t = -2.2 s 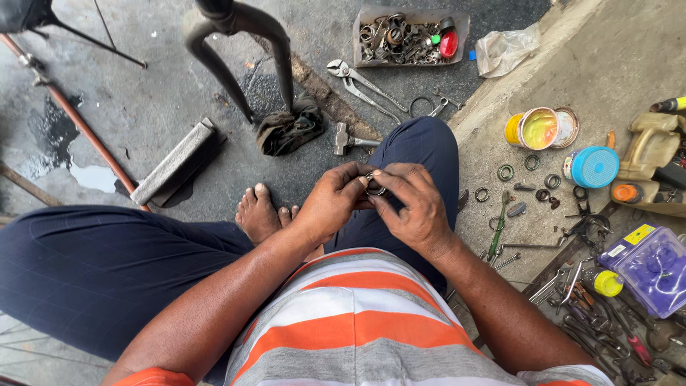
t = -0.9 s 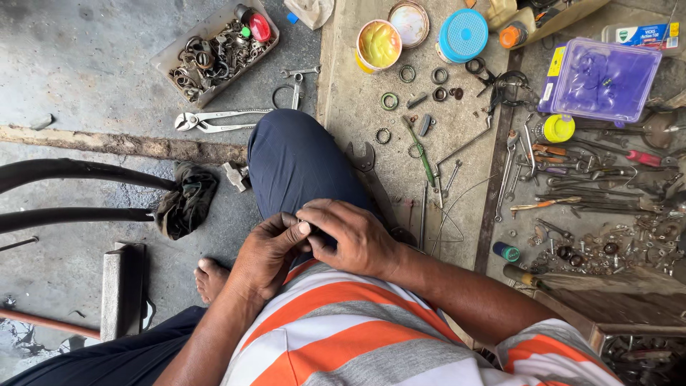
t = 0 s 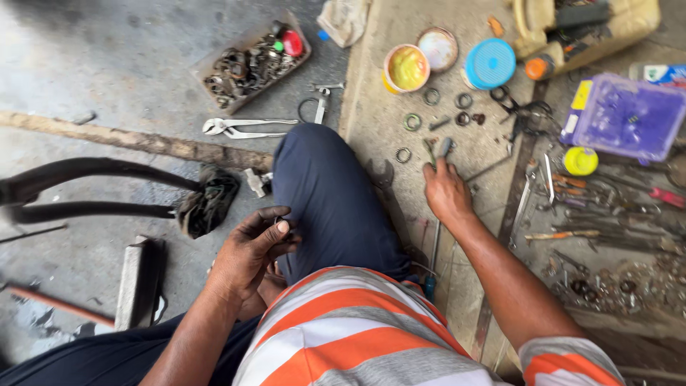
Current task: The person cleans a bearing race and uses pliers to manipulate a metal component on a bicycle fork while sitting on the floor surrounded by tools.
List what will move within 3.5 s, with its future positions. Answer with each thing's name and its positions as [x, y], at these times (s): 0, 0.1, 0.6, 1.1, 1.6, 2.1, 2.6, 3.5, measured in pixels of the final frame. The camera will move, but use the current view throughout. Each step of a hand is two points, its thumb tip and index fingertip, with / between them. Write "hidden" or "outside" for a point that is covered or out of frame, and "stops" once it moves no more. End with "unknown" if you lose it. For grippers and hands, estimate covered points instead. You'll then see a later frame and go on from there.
steel bicycle fork: [38, 184] [38, 184] [38, 184] [38, 184] [38, 184] [38, 184] [38, 184] [25, 194]
dark metal bearing race: [283, 224] [272, 222] hidden hidden hidden [233, 168] hidden hidden
thin metal ring: [355, 105] [343, 96] [300, 63] [357, 117] [326, 109] [293, 101] [259, 92] hidden
left hand: [282, 223]/[286, 212] [259, 216]/[269, 204] [247, 209]/[258, 199] [247, 204]/[256, 197] [248, 198]/[256, 189] [221, 180]/[227, 152] [227, 192]/[229, 171] [58, 192]/[27, 169]
right hand: [432, 179]/[429, 170] [426, 175]/[425, 164] [297, 69]/[292, 49] [328, 76]/[331, 75] [330, 97]/[337, 88] [254, 87]/[253, 71] [257, 106]/[254, 77] outside

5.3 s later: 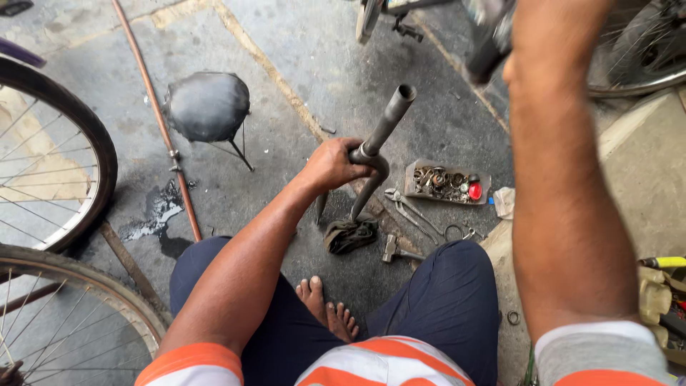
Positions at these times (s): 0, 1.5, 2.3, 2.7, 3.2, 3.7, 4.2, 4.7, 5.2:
steel bicycle fork: [367, 155] [314, 136] [409, 197] [456, 235] [452, 251] [449, 242] [456, 246] [455, 251] [457, 218]
black and silver bicycle frame: hidden [376, 90] [357, 137] stops
left hand: [373, 174]/[370, 153] [320, 155]/[294, 143] [395, 222]/[380, 172] [440, 268]/[428, 223] [432, 289]/[421, 271] [418, 274]/[415, 244] [413, 274]/[413, 245] [418, 278]/[415, 250] [441, 249]/[428, 230]

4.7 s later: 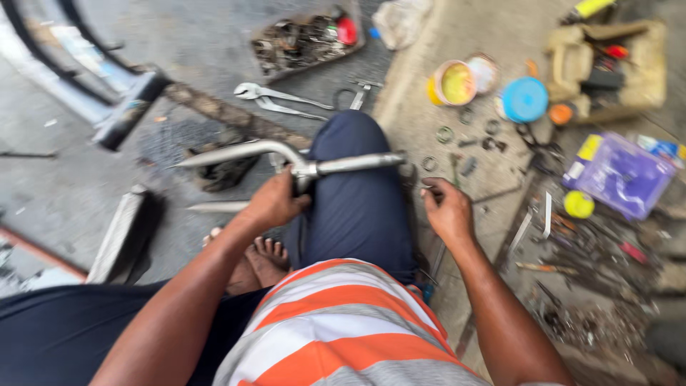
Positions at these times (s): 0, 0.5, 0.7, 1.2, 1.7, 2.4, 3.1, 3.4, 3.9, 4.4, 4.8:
steel bicycle fork: [305, 169] [278, 139] [264, 150] [229, 167] [136, 227] [132, 248] [158, 220] [200, 183] [207, 166] [204, 168] [178, 152]
left hand: [307, 200]/[292, 167] [291, 176]/[271, 153] [279, 186]/[266, 167] [249, 208]/[234, 188] [127, 252]/[85, 213] outside/[62, 369] [149, 249]/[131, 242] [212, 206]/[200, 171] [201, 156]/[224, 176] [183, 157]/[203, 164] [156, 137]/[180, 150]
right hand: [422, 190]/[424, 180] [317, 171]/[319, 127] [277, 170]/[266, 124] [242, 184]/[225, 146] [184, 236]/[158, 178] [155, 286]/[155, 261] [200, 222]/[184, 208] [234, 174]/[225, 162] [238, 184]/[220, 161] [519, 214]/[538, 191] [605, 245]/[627, 225]

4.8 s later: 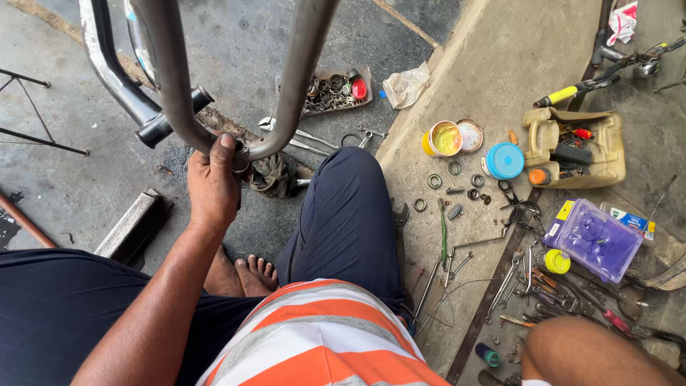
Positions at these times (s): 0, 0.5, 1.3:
steel bicycle fork: [236, 152] [227, 150] [254, 147]
left hand: [225, 136]/[236, 152] [212, 135]/[230, 146] [240, 144]/[241, 139]
right hand: [586, 283]/[605, 267] [594, 293]/[607, 277] [417, 231]/[421, 228]

